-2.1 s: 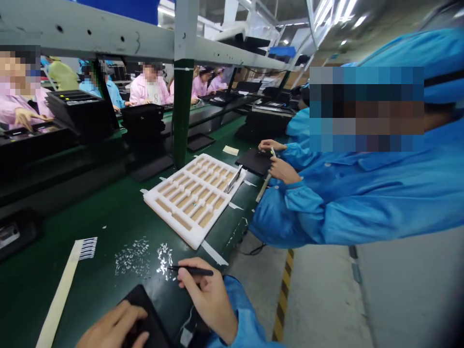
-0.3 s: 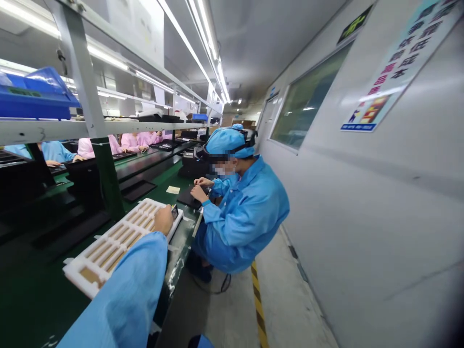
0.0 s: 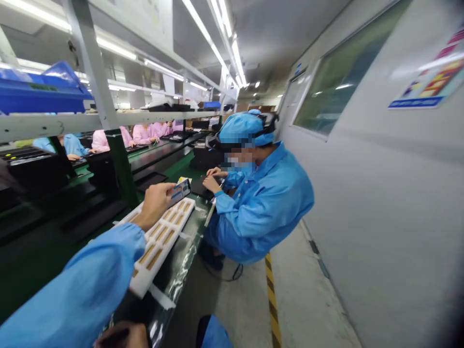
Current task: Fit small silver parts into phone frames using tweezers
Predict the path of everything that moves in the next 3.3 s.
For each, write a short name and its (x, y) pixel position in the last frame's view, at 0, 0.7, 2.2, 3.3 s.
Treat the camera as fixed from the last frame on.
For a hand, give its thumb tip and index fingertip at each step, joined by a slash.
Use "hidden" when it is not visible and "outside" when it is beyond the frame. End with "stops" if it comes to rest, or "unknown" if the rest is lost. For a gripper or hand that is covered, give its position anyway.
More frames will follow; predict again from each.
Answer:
phone frame with blue strips: (179, 191) outside outside outside
left hand: (179, 192)/(175, 188) outside outside outside

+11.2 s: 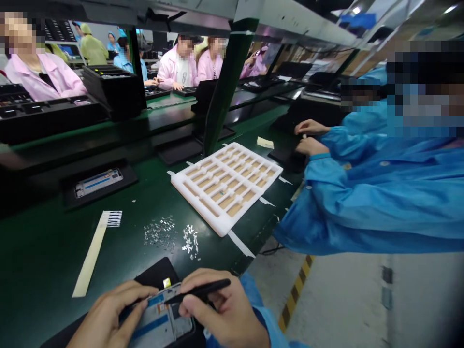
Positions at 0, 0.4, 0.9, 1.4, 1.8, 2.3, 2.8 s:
black tweezers: (201, 290) (182, 289) (186, 288) (189, 295) (186, 304) (186, 302) (207, 271)
phone frame with blue strips: (158, 319) (151, 322) (152, 323) (155, 321) (153, 321) (148, 322) (152, 310)
right hand: (185, 298)/(180, 294) (171, 297)/(165, 295) (171, 294)/(166, 293) (175, 299)/(166, 294) (172, 304)/(161, 298) (173, 300)/(164, 296) (195, 270)/(189, 268)

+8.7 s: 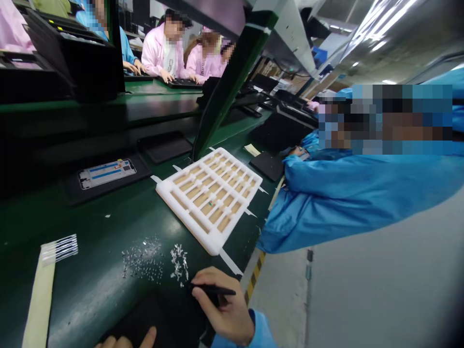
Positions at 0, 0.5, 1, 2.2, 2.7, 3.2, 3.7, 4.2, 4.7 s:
black tweezers: (213, 289) (212, 292) (198, 289) (205, 283) (202, 275) (186, 272) (200, 275) stops
right hand: (198, 287)/(194, 286) (194, 290)/(191, 291) (186, 290)/(182, 289) (193, 286)/(189, 283) (188, 280)/(184, 279) (175, 274)/(175, 277) (188, 278)/(183, 275) stops

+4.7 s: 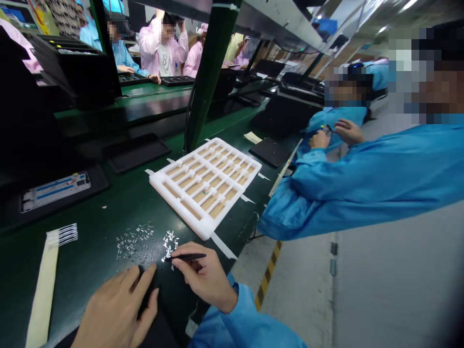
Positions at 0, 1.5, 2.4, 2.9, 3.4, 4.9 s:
black tweezers: (186, 257) (177, 256) (182, 259) (180, 261) (175, 253) (177, 250)
right hand: (173, 259)/(170, 258) (166, 258)/(162, 256) (170, 260)/(166, 259) (168, 263)/(164, 261) (165, 257)/(163, 258) (164, 252)/(162, 253)

